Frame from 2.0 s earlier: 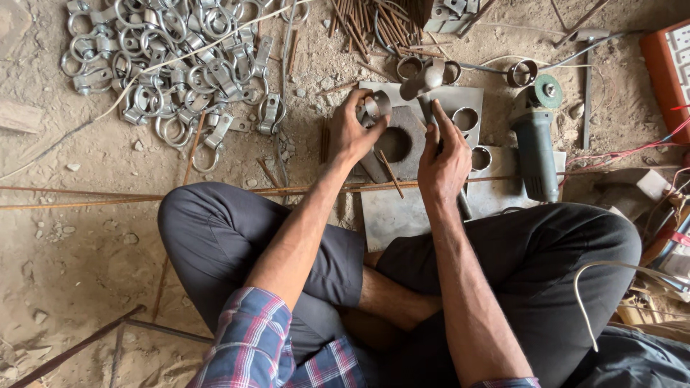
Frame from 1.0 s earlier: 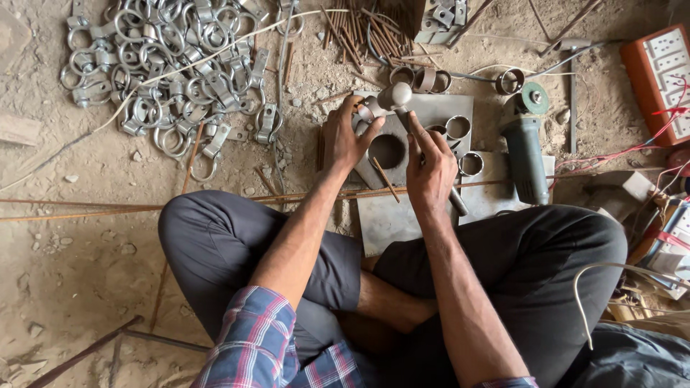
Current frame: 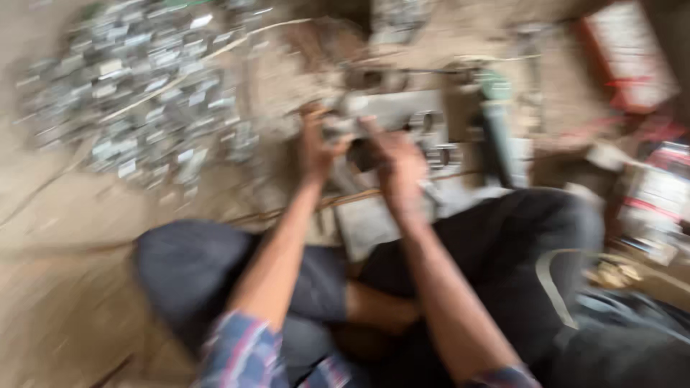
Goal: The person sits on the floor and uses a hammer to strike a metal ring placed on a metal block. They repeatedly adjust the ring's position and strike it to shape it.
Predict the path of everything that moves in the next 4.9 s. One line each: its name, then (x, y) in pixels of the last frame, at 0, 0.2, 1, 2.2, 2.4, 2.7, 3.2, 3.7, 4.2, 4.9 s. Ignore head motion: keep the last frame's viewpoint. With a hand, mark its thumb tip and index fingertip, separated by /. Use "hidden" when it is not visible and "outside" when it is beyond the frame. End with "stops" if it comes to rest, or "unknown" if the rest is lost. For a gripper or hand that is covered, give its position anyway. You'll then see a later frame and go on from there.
ball-peen hammer: (361, 123) (356, 115) (366, 118) (371, 121) (384, 109) (381, 114) (373, 121) (363, 124) (374, 118) (373, 117)
wide steel ring: (335, 125) (324, 121) (335, 120) (335, 121) (341, 111) (340, 105) (346, 115) (338, 123) (337, 114) (344, 117)
left hand: (346, 134)/(322, 100) (347, 128)/(316, 101) (355, 131)/(335, 99) (357, 133)/(334, 109) (350, 128)/(335, 98) (352, 121)/(332, 91) (354, 131)/(338, 104) (354, 131)/(338, 100) (345, 132)/(341, 102) (356, 131)/(334, 100)
right hand: (376, 148)/(368, 121) (370, 154)/(366, 114) (377, 133)/(375, 109) (375, 134)/(384, 114) (387, 125)/(394, 112) (382, 127)/(393, 117) (370, 133)/(381, 119) (366, 136)/(378, 127) (374, 131)/(385, 119) (373, 130)/(384, 117)

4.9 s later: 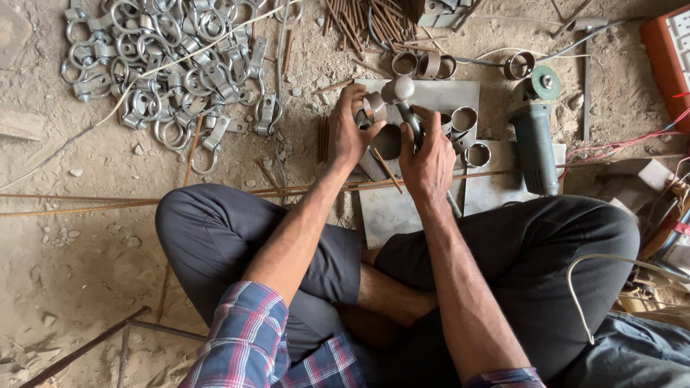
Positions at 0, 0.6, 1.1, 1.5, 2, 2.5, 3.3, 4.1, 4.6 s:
ball-peen hammer: (405, 110) (410, 110) (396, 119) (403, 113) (407, 111) (415, 109) (412, 111) (400, 123) (392, 122)
wide steel ring: (373, 108) (376, 109) (371, 114) (373, 111) (369, 105) (356, 92) (370, 103) (374, 109) (371, 111)
left hand: (385, 123)/(364, 89) (387, 123)/(359, 87) (386, 123)/(361, 91) (386, 125)/(359, 89) (380, 121)/(363, 95) (372, 107)/(330, 64) (379, 117)/(365, 84) (381, 124)/(350, 90) (380, 121)/(348, 90)
right hand: (405, 124)/(417, 110) (407, 123)/(417, 111) (397, 128)/(407, 111) (407, 123)/(418, 111) (404, 124)/(416, 110) (412, 125)/(423, 111) (411, 127)/(421, 113) (397, 131)/(407, 121) (389, 132)/(398, 118)

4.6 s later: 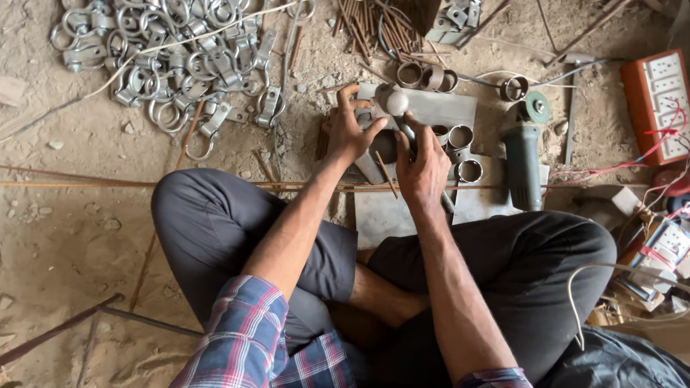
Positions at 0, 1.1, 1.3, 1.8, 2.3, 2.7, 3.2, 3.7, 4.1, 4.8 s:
ball-peen hammer: (402, 123) (435, 110) (435, 111) (429, 113) (423, 112) (415, 115) (403, 123) (428, 116) (429, 115) (417, 117)
left hand: (385, 122)/(356, 88) (384, 115)/(363, 70) (383, 116)/(365, 70) (383, 116)/(366, 70) (388, 125)/(379, 93) (385, 126)/(374, 96) (388, 122)/(362, 84) (383, 121)/(375, 88) (389, 121)/(370, 81) (394, 126)/(365, 69)
right hand: (398, 132)/(408, 120) (431, 123)/(445, 113) (431, 124)/(445, 113) (426, 125)/(438, 114) (421, 125)/(432, 114) (413, 128)/(424, 114) (403, 132)/(411, 118) (425, 129)/(437, 117) (425, 127)/(438, 117) (413, 127)/(423, 117)

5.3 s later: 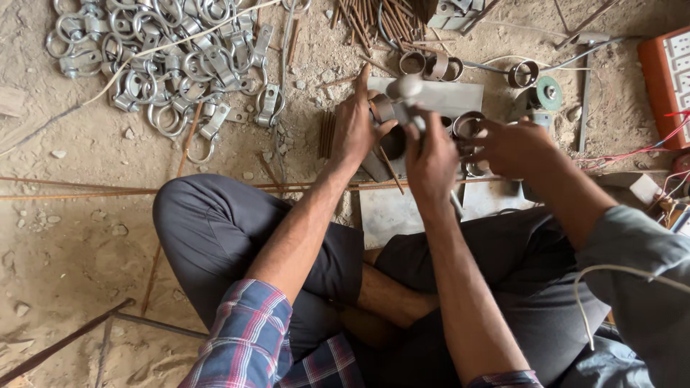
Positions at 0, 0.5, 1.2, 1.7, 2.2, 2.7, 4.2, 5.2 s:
ball-peen hammer: (414, 112) (417, 106) (430, 109) (426, 110) (425, 109) (443, 107) (432, 109) (429, 108)
wide steel ring: (381, 109) (380, 108) (371, 92) (378, 99) (380, 104) (380, 108) (378, 107) (387, 92)
left hand: (395, 120)/(364, 65) (397, 123)/(368, 66) (396, 103)/(355, 56) (396, 114)/(373, 66) (395, 120)/(377, 89) (395, 123)/(378, 92) (392, 120)/(382, 87) (392, 112)/(381, 67)
right hand: (416, 121)/(425, 110) (415, 120)/(425, 106) (428, 122)/(439, 111) (423, 124)/(436, 112) (422, 122)/(435, 107) (436, 118)/(451, 106) (428, 122)/(440, 114) (426, 121)/(438, 109)

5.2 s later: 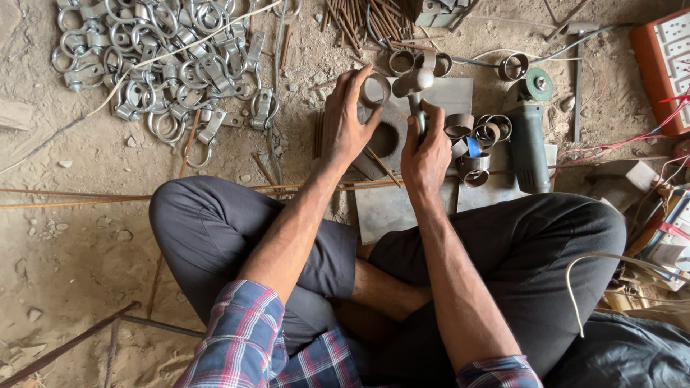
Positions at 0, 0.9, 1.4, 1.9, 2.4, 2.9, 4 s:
ball-peen hammer: (415, 103) (393, 113) (394, 114) (407, 107) (406, 109) (409, 106) (411, 105)
wide steel ring: (374, 91) (367, 99) (369, 103) (355, 93) (358, 101) (355, 100) (361, 98)
left hand: (380, 110)/(366, 67) (376, 120)/(349, 77) (374, 121)/(346, 77) (363, 108)/(346, 75) (372, 110)/(351, 83) (367, 111)/(340, 73) (375, 107)/(353, 77)
right hand: (413, 117)/(424, 104) (393, 124)/(402, 106) (394, 125)/(405, 106) (407, 121)/(417, 106) stops

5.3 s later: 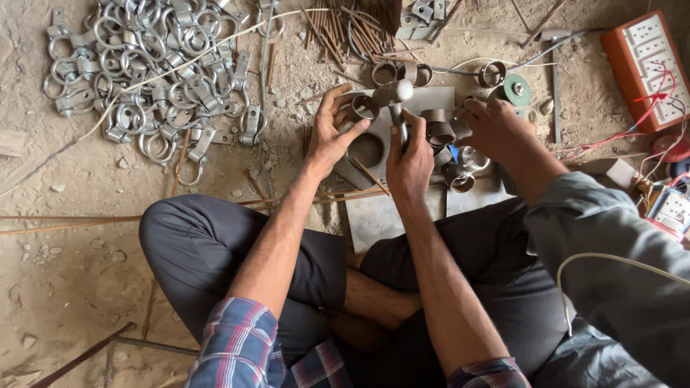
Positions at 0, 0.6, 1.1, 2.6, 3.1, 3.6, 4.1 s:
ball-peen hammer: (396, 113) (384, 115) (378, 121) (387, 122) (400, 116) (399, 116) (387, 116)
wide steel ring: (363, 108) (349, 117) (351, 117) (352, 122) (349, 101) (342, 100) (355, 116)
left hand: (368, 126)/(349, 87) (362, 126)/(335, 89) (367, 128)/(339, 86) (367, 131)/(344, 96) (360, 114)/(343, 99) (355, 113)/(328, 82) (362, 129)/(346, 102)
right hand: (395, 125)/(404, 114) (383, 129)/(393, 113) (378, 132)/(387, 115) (385, 134)/(395, 117) (397, 128)/(408, 117) (397, 129)/(408, 118) (387, 127)/(398, 113)

